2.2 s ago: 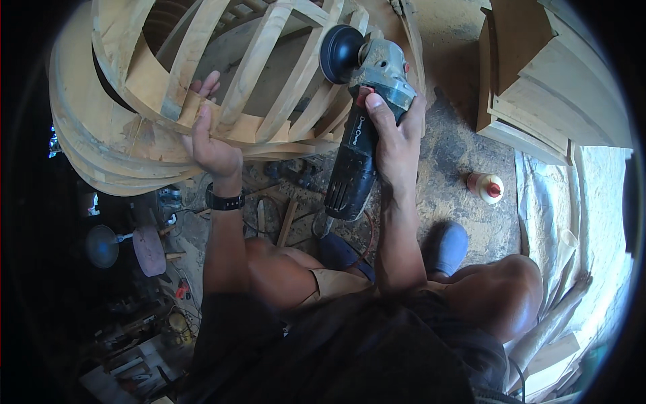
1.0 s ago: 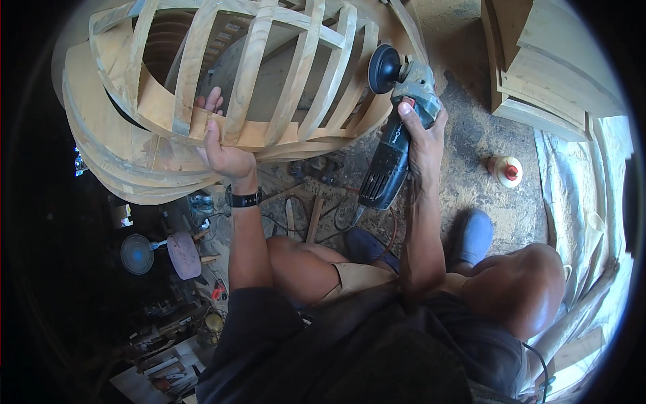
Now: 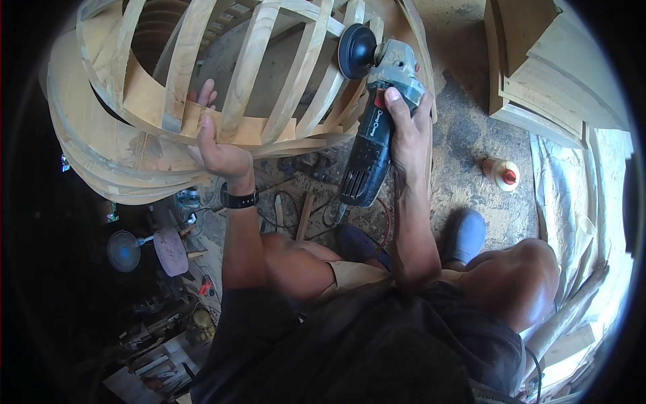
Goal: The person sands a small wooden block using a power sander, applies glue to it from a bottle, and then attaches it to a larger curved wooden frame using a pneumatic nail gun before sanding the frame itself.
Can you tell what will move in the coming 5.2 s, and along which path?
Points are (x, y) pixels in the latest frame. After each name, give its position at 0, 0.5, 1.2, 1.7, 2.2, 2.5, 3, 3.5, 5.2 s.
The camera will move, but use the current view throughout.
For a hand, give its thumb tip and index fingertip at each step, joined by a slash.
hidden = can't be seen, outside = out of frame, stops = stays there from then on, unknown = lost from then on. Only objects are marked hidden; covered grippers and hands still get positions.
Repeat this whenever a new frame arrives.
angle grinder with sanding disc: (378, 117) (378, 115) (424, 135) (429, 147) (398, 188) (371, 195) (382, 181) (386, 169) (386, 189)
long curved wooden strip: (305, 216) (305, 216) (305, 216) (305, 216) (305, 216) (305, 216) (295, 226) hidden (171, 202)
left hand: (203, 119)/(187, 93) (199, 121)/(187, 94) (198, 115)/(191, 89) (320, 201)/(325, 181) (387, 235)/(386, 225) (373, 227)/(368, 214) (289, 198)/(298, 191) (293, 160)/(299, 155) unknown
right hand: (388, 89)/(405, 81) (383, 85)/(405, 79) (435, 112)/(441, 102) (497, 158)/(438, 106) (445, 180)/(402, 171) (383, 186)/(374, 188) (373, 188)/(379, 183) (376, 190)/(389, 180) (188, 116)/(230, 90)

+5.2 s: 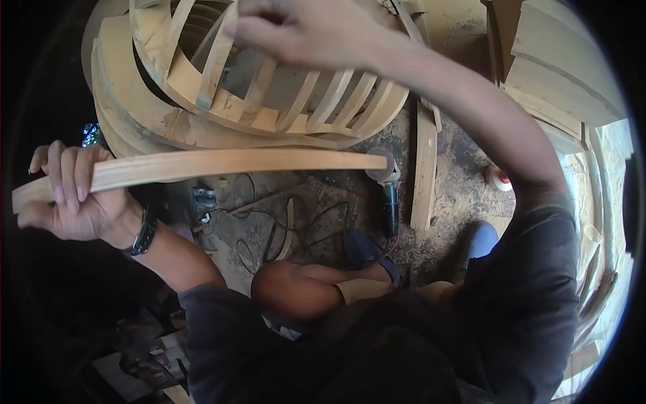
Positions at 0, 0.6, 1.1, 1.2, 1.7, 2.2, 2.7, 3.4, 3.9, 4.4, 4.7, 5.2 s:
long curved wooden strip: (202, 163) (243, 7) outside outside (323, 14) (345, 34) (343, 36) (349, 20) (336, 19) (337, 26) (341, 34) (372, 39)
right hand: (236, 79)/(267, 69) (377, 49)/(358, 32) (363, 50)/(358, 33) (359, 44)/(356, 29) (362, 47)/(347, 25) (365, 51)/(361, 35) (374, 68)/(377, 56) (385, 54)/(383, 44) (383, 64)/(378, 57) (382, 63)/(380, 57) (381, 65)/(383, 56) (388, 65)/(394, 59)

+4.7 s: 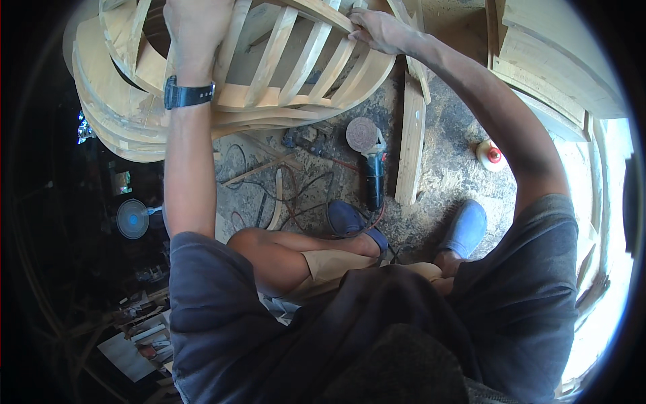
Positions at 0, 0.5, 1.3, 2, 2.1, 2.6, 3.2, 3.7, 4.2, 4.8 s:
long curved wooden strip: (306, 6) (341, 11) hidden hidden hidden (325, 3) (348, 20) (341, 20) (342, 20) (356, 32)
left hand: outside (351, 47)/(319, 23) (341, 9)/outside (343, 13)/outside (338, 10)/outside (336, 2)/outside (335, 3)/(323, 5) (335, 12)/(312, 4) (317, 2)/outside (315, 3)/outside
right hand: (352, 34)/(355, 26) (359, 35)/(365, 28) (370, 31)/(362, 25) (362, 33)/(370, 25) (357, 34)/(369, 26) (352, 32)/(365, 25) (353, 29)/(366, 22) (348, 31)/(359, 28) (355, 31)/(366, 27) (382, 32)/(388, 29)

